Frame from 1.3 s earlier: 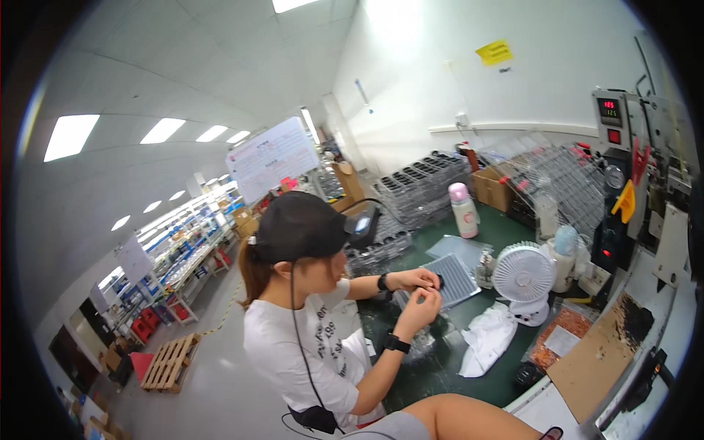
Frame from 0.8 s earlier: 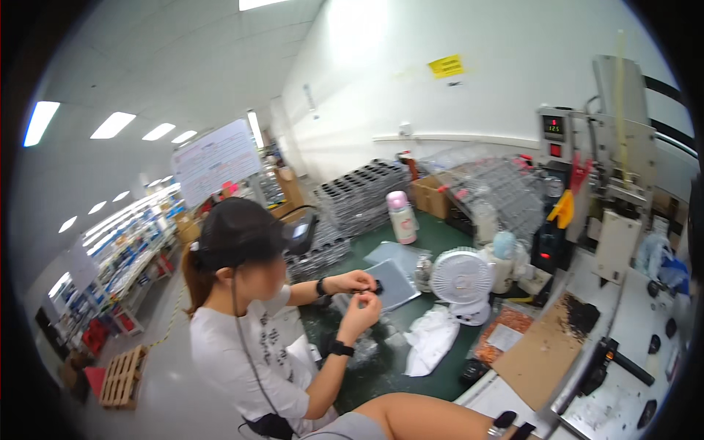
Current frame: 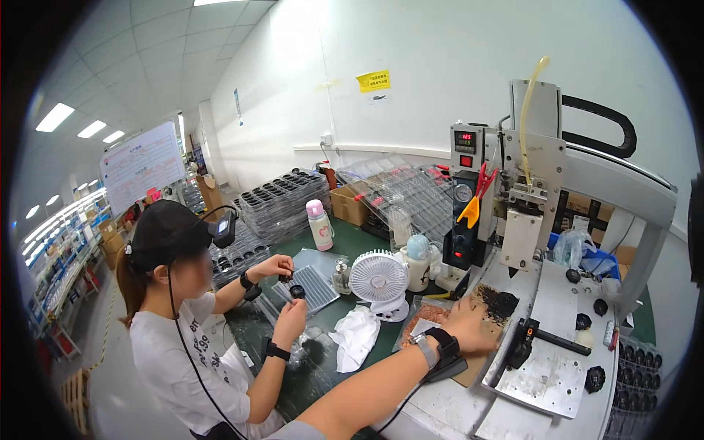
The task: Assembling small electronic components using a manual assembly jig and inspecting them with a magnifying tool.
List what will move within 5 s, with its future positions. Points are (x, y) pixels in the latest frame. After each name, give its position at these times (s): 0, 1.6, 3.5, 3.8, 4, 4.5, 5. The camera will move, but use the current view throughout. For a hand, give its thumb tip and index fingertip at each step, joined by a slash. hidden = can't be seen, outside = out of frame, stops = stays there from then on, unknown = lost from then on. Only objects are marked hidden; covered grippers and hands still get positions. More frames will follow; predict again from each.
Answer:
brown cardboard sheet with black glue residue: (484, 327) (488, 320) (499, 319) (500, 322) (493, 324) (487, 322) (475, 327)
left hand: (490, 348)/(483, 305) (500, 321)/(486, 291) (505, 320)/(495, 293) (508, 322)/(497, 294) (506, 323)/(494, 293) (501, 319)/(488, 293) (497, 333)/(482, 300)

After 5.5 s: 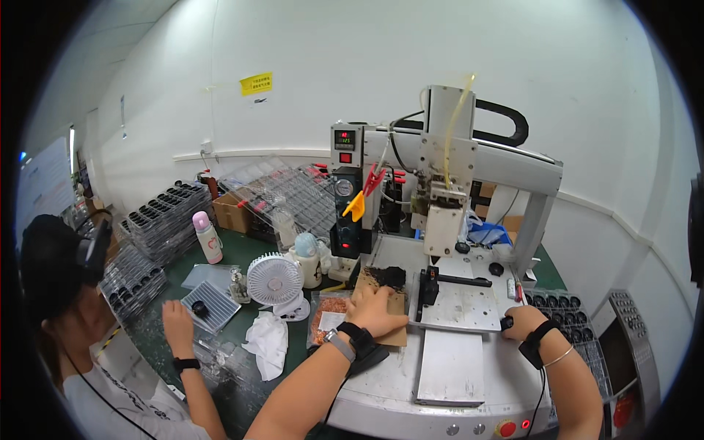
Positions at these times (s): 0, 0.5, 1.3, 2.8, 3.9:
black round watch case: (431, 275) (431, 275) (431, 275) (395, 284) (251, 395)
black round watch case: (507, 322) (478, 288) (474, 299) (417, 300) (431, 297)
left hand: (406, 321)/(389, 292) (407, 336)/(392, 302) (398, 352)/(391, 305) (404, 309)/(394, 302) (362, 418)/(342, 379)
right hand: (505, 335)/(510, 320) (480, 273)/(475, 274) (473, 290)/(469, 282) (425, 293)/(428, 293) (454, 312)/(437, 296)

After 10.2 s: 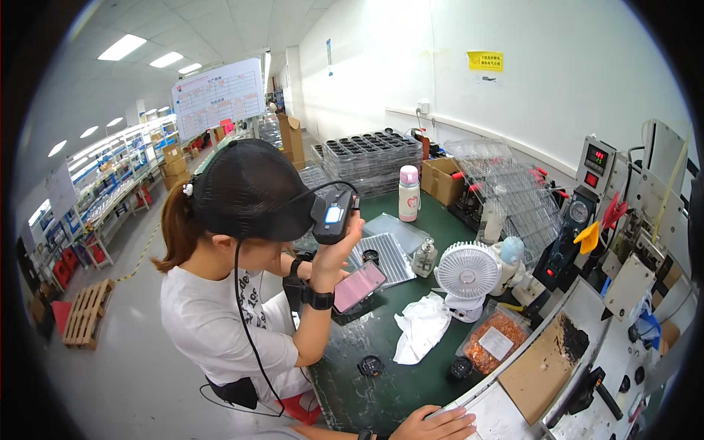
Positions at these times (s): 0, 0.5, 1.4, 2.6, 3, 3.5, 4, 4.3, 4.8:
brown cardboard sheet with black glue residue: (543, 368) (543, 368) (543, 368) (543, 368) (551, 354) (561, 348) (577, 348) (576, 343) (573, 341)
left hand: outside/(471, 428) outside/(448, 436) outside/(457, 437) (556, 374)/(569, 341) (529, 399)/(557, 354) (552, 383)/(566, 335) (576, 364)/(575, 333) (581, 355)/(576, 333) (579, 349)/(572, 327)

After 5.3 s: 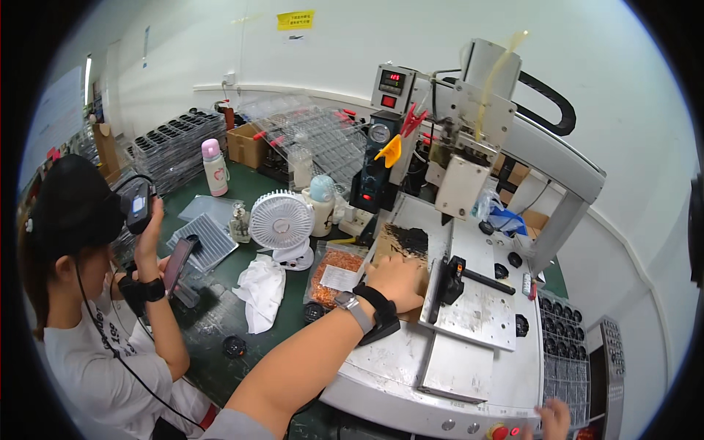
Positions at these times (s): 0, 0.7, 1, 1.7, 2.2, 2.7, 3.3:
black round watch case: (455, 267) (455, 267) (455, 267) (455, 267) (455, 267) (472, 282) (468, 275)
black round watch case: (521, 326) (546, 294) (508, 279) (507, 281) (503, 292) (480, 314) (461, 277)
left hand: (421, 300)/(418, 274) (434, 326)/(432, 297) (425, 330)/(423, 306) (420, 319)/(407, 308) (430, 284)/(421, 275) (469, 286)/(458, 283) (462, 279)/(455, 274)
right hand: (534, 423)/(542, 406) (548, 283)/(546, 273) (518, 263)/(510, 268) (514, 269)/(504, 273) (499, 287)/(497, 282) (482, 303)/(472, 293) (464, 271)/(466, 271)

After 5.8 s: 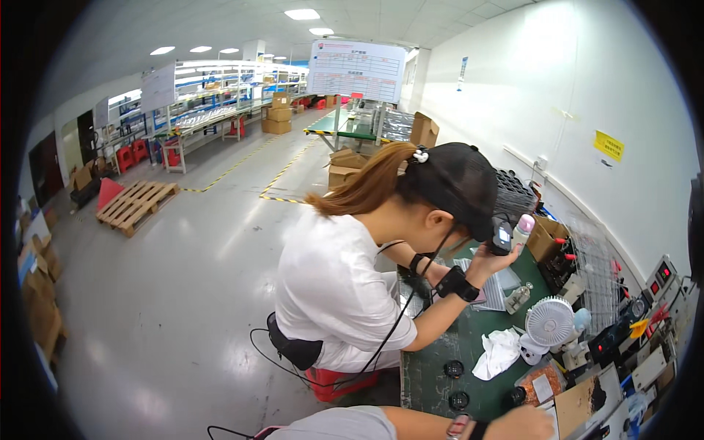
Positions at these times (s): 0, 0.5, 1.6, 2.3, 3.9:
left hand: outside (616, 432)/(605, 432) (473, 308)/(464, 284) (474, 318)/(454, 294) (566, 434)/(589, 394)

